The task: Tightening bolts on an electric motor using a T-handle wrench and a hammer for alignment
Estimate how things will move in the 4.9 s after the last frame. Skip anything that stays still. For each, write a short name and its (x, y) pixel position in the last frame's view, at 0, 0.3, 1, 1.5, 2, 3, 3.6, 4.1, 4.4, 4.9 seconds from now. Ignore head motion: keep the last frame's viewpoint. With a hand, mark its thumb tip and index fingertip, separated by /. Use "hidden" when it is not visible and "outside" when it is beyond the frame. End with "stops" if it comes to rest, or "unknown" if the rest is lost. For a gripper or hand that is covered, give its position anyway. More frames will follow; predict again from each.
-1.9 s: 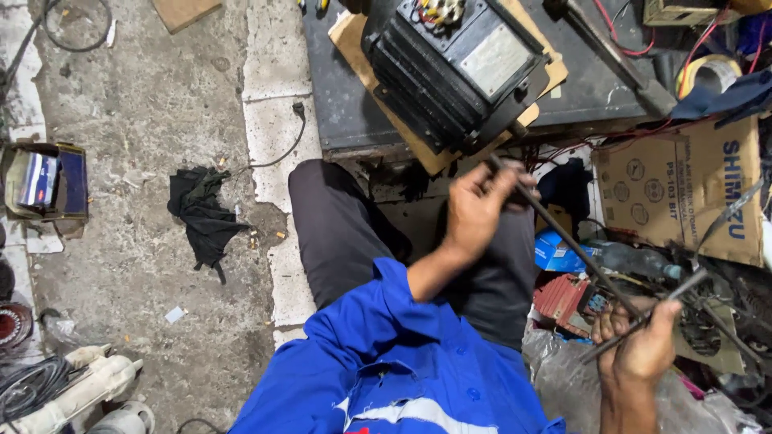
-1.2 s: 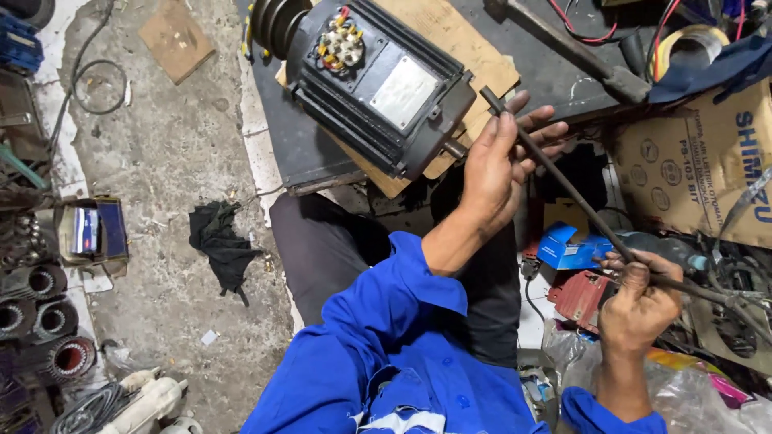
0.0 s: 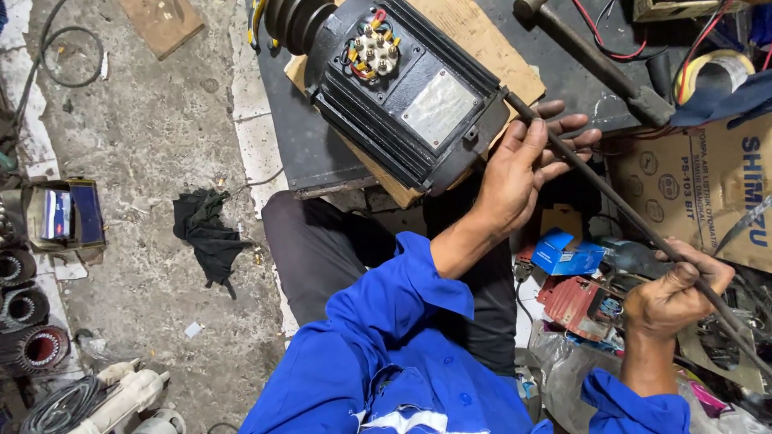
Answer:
T-handle socket wrench: (609, 195) (608, 193) (566, 217) (390, 147) (406, 175) (412, 180) (404, 176) (411, 185) (416, 187) (408, 184)
metal hammer: (590, 57) (590, 57) (590, 57) (570, 31) (603, 104) (483, 188) (425, 256) (444, 265) (456, 270) (451, 257)
left hand: (535, 123)/(558, 105) (535, 121)/(557, 105) (556, 179)/(571, 180) (403, 156)/(409, 134) (444, 166)/(412, 104) (449, 190)/(421, 134) (427, 173)/(431, 140) (422, 181)/(434, 153) (425, 183)/(439, 152) (418, 179)/(428, 150)
right hand: (692, 260)/(687, 252) (692, 255)/(686, 252) (675, 228)/(672, 203) (592, 48)/(606, 34) (576, 153)/(589, 120) (473, 215)/(485, 189) (419, 276)/(423, 250) (434, 290)/(443, 254) (441, 286)/(456, 257) (442, 279)/(445, 249)

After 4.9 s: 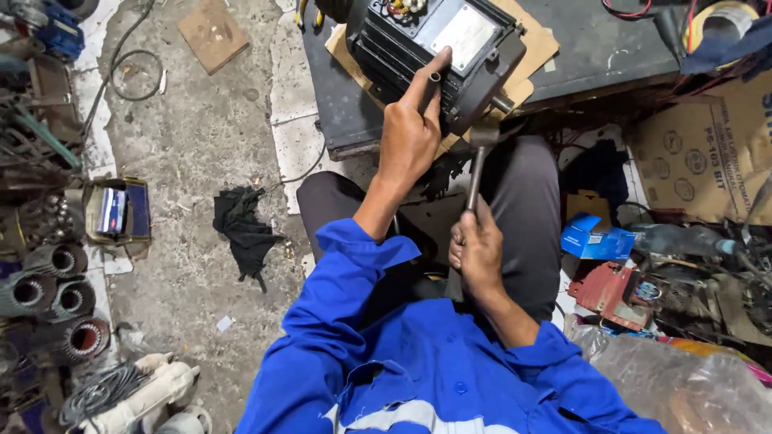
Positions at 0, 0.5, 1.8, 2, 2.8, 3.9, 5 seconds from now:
T-handle socket wrench: (428, 95) (432, 97) (425, 100) (426, 104) (424, 102) (473, 241) (567, 196)
metal hammer: (474, 190) (518, 181) (549, 146) (485, 183) (579, 79) (555, 50) (555, 50)
left hand: (438, 94)/(445, 51) (438, 99)/(446, 50) (432, 102)/(442, 54) (435, 107)/(444, 58) (432, 106)/(436, 58) (426, 163)/(439, 163) (495, 144)/(505, 138)
right hand: (466, 214)/(468, 190) (497, 206)/(513, 176) (535, 182)/(537, 151) (478, 212)/(479, 184) (570, 121)/(583, 85) (494, 354)/(508, 277) (606, 233)/(599, 216)

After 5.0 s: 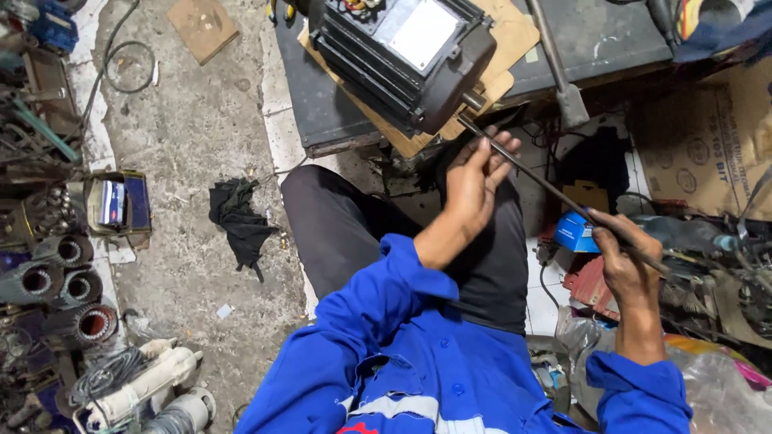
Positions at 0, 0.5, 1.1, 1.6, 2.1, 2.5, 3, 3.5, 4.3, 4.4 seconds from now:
T-handle socket wrench: (557, 194) (516, 195) (515, 196) (583, 174) (580, 134) (583, 131) (547, 181) (537, 179) (537, 171) (536, 171)
left hand: (482, 141)/(493, 134) (441, 145)/(459, 130) (443, 145)/(462, 133) (524, 109)/(533, 83) (519, 72)/(526, 50) (536, 90)/(552, 71) (429, 141)/(440, 123) (430, 140)/(439, 126) (432, 139)/(439, 118) (430, 139)/(439, 119)
right hand: (597, 231)/(591, 214) (569, 244)/(569, 230) (569, 250)/(576, 232) (627, 234)/(633, 215) (618, 184)/(628, 169) (624, 181)/(632, 165) (609, 237)/(610, 221) (581, 220)/(585, 207) (571, 208)/(577, 190) (571, 209)/(575, 191)

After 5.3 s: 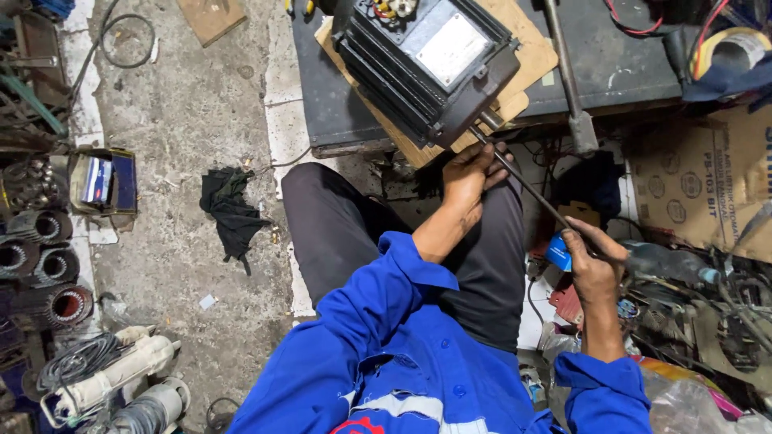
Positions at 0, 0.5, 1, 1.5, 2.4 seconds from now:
T-handle socket wrench: (536, 195) (533, 191) (537, 197) (542, 199) (578, 26)
left hand: (488, 145)/(489, 145) (490, 146)/(494, 146) (490, 148)/(494, 151) (495, 151)/(500, 152) (411, 162)/(439, 164)
right hand: (561, 233)/(565, 221) (571, 230)/(572, 225) (568, 234)/(571, 230) (571, 242)/(578, 234) (630, 98)/(599, 22)

